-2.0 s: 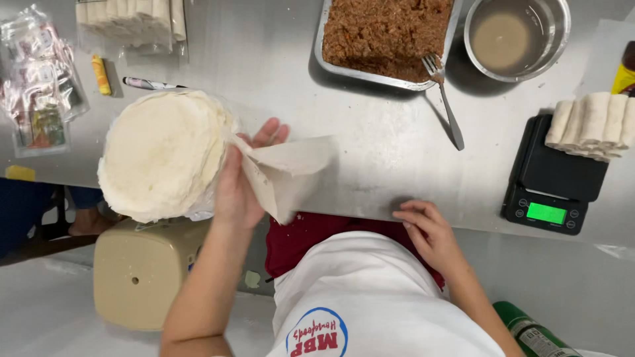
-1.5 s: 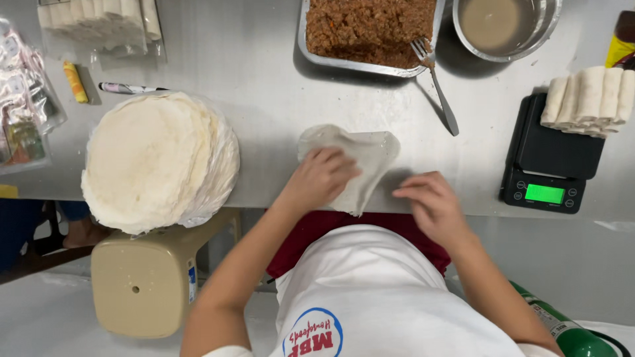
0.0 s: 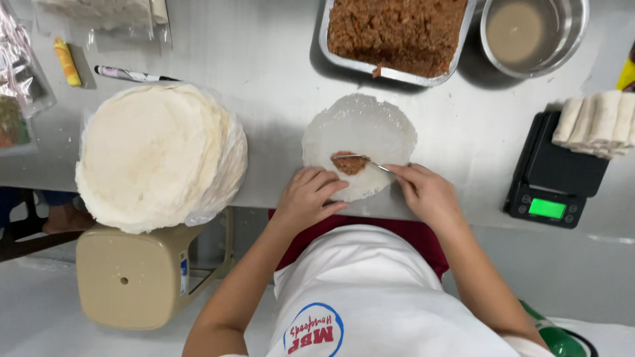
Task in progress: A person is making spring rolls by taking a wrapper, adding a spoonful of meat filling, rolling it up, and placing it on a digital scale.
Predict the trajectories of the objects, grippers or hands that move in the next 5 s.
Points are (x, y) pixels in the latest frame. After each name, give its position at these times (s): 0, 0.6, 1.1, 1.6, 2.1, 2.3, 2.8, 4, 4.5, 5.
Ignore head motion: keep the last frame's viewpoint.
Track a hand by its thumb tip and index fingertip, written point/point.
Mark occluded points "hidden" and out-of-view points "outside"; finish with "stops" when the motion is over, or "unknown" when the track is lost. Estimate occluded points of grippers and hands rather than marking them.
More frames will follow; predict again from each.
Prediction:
thin wrapper / spring roll: (359, 144) (359, 144) (368, 153) (355, 149) (358, 147) (372, 142) (359, 143) (369, 179) (367, 175) (366, 169)
metal fork: (373, 164) (375, 136) (457, 72) (464, 97) stops
left hand: (347, 203)/(346, 184) (344, 190)/(347, 186) (349, 160)/(347, 162) (345, 185)/(344, 177) (316, 171)/(322, 167) (357, 177)/(366, 172) (359, 170)/(369, 147) (366, 210)/(365, 199) (362, 190)/(356, 187) (362, 176)/(358, 171)
right hand: (400, 177)/(386, 170) (407, 160)/(390, 145) (483, 99)/(467, 78) (362, 185)/(358, 179) (337, 173)/(330, 164) (353, 179)/(349, 150) (361, 175)/(367, 141) (370, 201)/(359, 157) (371, 194)/(371, 185) (370, 179)/(370, 170)

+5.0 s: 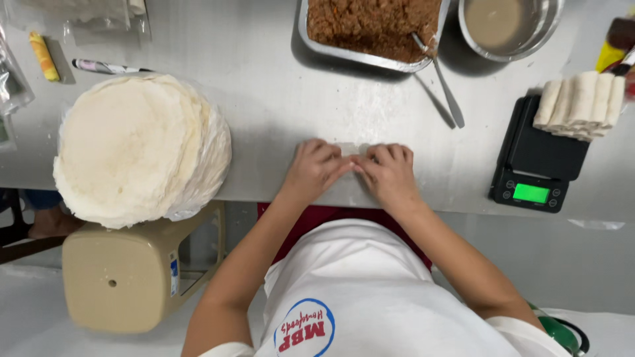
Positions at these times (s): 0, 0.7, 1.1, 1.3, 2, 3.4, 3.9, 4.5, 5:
thin wrapper / spring roll: (350, 156) (354, 145) (444, 192) (551, 186) (577, 161) stops
thin round wrapper: hidden hidden hidden hidden hidden (86, 148) (123, 224) (337, 140) (338, 139)
left hand: (347, 163)/(343, 159) (350, 161)/(350, 145) (146, 158)/(127, 142) (159, 160)/(133, 143) (149, 136)/(143, 135) (20, 108)/(14, 115) (95, 185)/(102, 185) (349, 170)/(349, 153) (376, 192)/(368, 174)
right hand: (356, 167)/(356, 158) (365, 158)/(360, 144) (456, 207)/(460, 196) (544, 201)/(560, 191) (411, 207)/(403, 198) (187, 205)/(144, 175) (196, 198)/(164, 125) (386, 183)/(382, 162) (383, 177)/(382, 158)

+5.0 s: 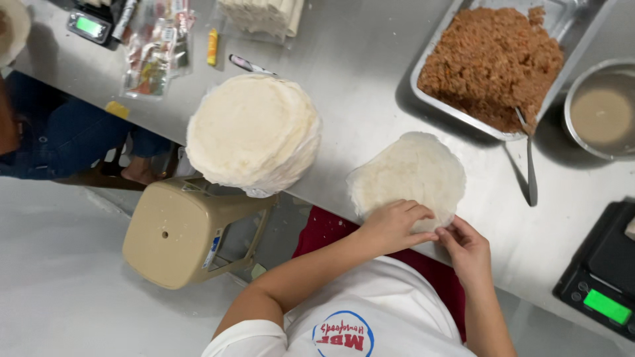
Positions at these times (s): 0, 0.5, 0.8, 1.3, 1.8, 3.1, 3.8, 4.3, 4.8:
thin round wrapper: (409, 180) (409, 191) (407, 181) (411, 198) (409, 204) (415, 182) (413, 186) (413, 188) (437, 225)
thin round wrappers: hidden hidden hidden (422, 188) (412, 202) (248, 135) stops
left hand: (433, 239)/(429, 220) (429, 220)/(427, 221) (425, 211)/(419, 212) (406, 210)/(407, 200) (424, 214)/(434, 200) (441, 237)/(439, 222) (440, 222)/(436, 224) (449, 221)/(450, 221) (417, 215)/(435, 210)
right hand: (440, 231)/(444, 212) (439, 238)/(449, 218) (439, 226)/(444, 215) (444, 234)/(445, 215) (452, 219)/(451, 207) (456, 230)/(460, 213) (443, 234)/(457, 213) (450, 230)/(447, 227) (448, 231)/(473, 203)

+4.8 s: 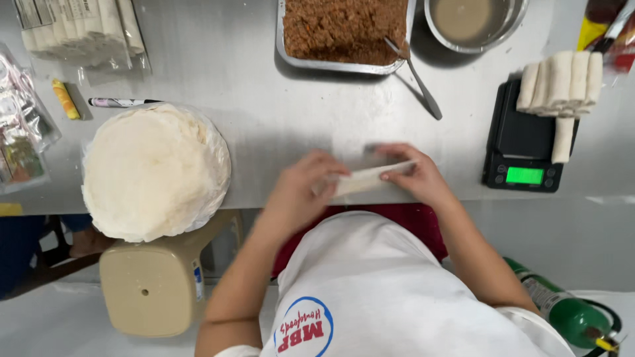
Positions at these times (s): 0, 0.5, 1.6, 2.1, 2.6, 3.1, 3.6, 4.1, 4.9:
thin round wrapper: (362, 178) (334, 139) (340, 155) stops
left hand: (337, 182)/(349, 171) (371, 183)/(363, 167) (316, 169)/(329, 158) (360, 173)/(367, 166) (362, 173)/(371, 172) (374, 190)/(374, 190) (370, 185)/(368, 188) (373, 188)/(368, 162) (359, 163)/(359, 142)
right hand: (378, 176)/(389, 141) (393, 170)/(384, 160) (385, 167)/(384, 153) (398, 167)/(395, 149) (395, 189)/(394, 169) (380, 199)/(384, 178) (383, 196)/(388, 173) (379, 179)/(373, 176) (369, 150)/(374, 131)

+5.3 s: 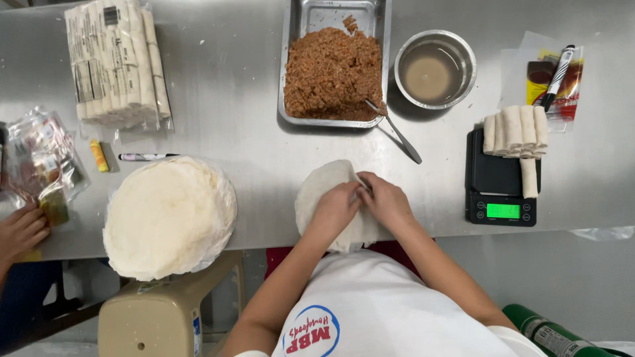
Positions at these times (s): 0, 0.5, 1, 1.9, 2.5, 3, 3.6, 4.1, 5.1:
thin round wrapper: (335, 201) (343, 207) (343, 217) (342, 215) (349, 206) (354, 196) (364, 196) (359, 203) (330, 197)
thin round wrapper: hidden hidden hidden hidden hidden hidden hidden (353, 210) (181, 214)
left hand: (355, 201)/(359, 187) (345, 184)/(347, 181) (334, 185)/(337, 186) (315, 194)/(324, 193) (343, 182)/(344, 186) (351, 182)/(352, 179) (345, 183)/(350, 176) (315, 187)/(328, 180) (324, 185)/(318, 143)
right hand: (366, 193)/(362, 178) (367, 180)/(362, 170) (366, 184)/(362, 184) (364, 174)/(359, 173) (350, 201)/(358, 166) (365, 184)/(360, 169) (366, 183)/(365, 169) (392, 167)/(389, 165) (383, 187)/(404, 149)

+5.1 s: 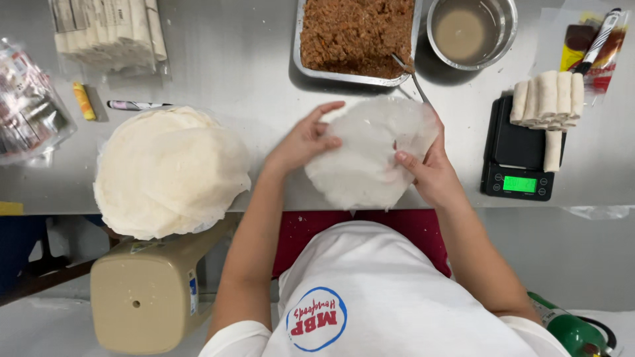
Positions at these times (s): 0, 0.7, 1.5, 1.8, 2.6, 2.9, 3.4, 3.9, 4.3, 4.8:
metal fork: (415, 81) (436, 70) (382, 118) (367, 162) (406, 95) (372, 178) (367, 159) (417, 88) stops
thin round wrapper: (371, 152) (341, 129) (341, 129) (341, 129) (341, 129) (341, 129) (341, 129) (348, 126) (342, 133) (353, 123)
portion of meat filling: hidden hidden (356, 112) (342, 159) (345, 173) (345, 173) (345, 173) hidden hidden hidden
left hand: (342, 147)/(336, 100) (303, 148)/(295, 138) (343, 201)/(336, 185) (344, 190)/(339, 187) (344, 202)/(340, 200) (345, 201)/(340, 201) (343, 199)/(342, 197) (342, 156)/(340, 148) (327, 168)/(324, 163) (330, 161)/(332, 163)
right hand: (402, 153)/(428, 113) (448, 101)/(442, 91) (414, 135)/(396, 128) (395, 178)/(380, 169) (439, 116)/(423, 110) (403, 190)/(385, 180) (396, 170)/(380, 160) (355, 156)/(352, 142) (352, 166)/(349, 160) (333, 163)/(324, 139)

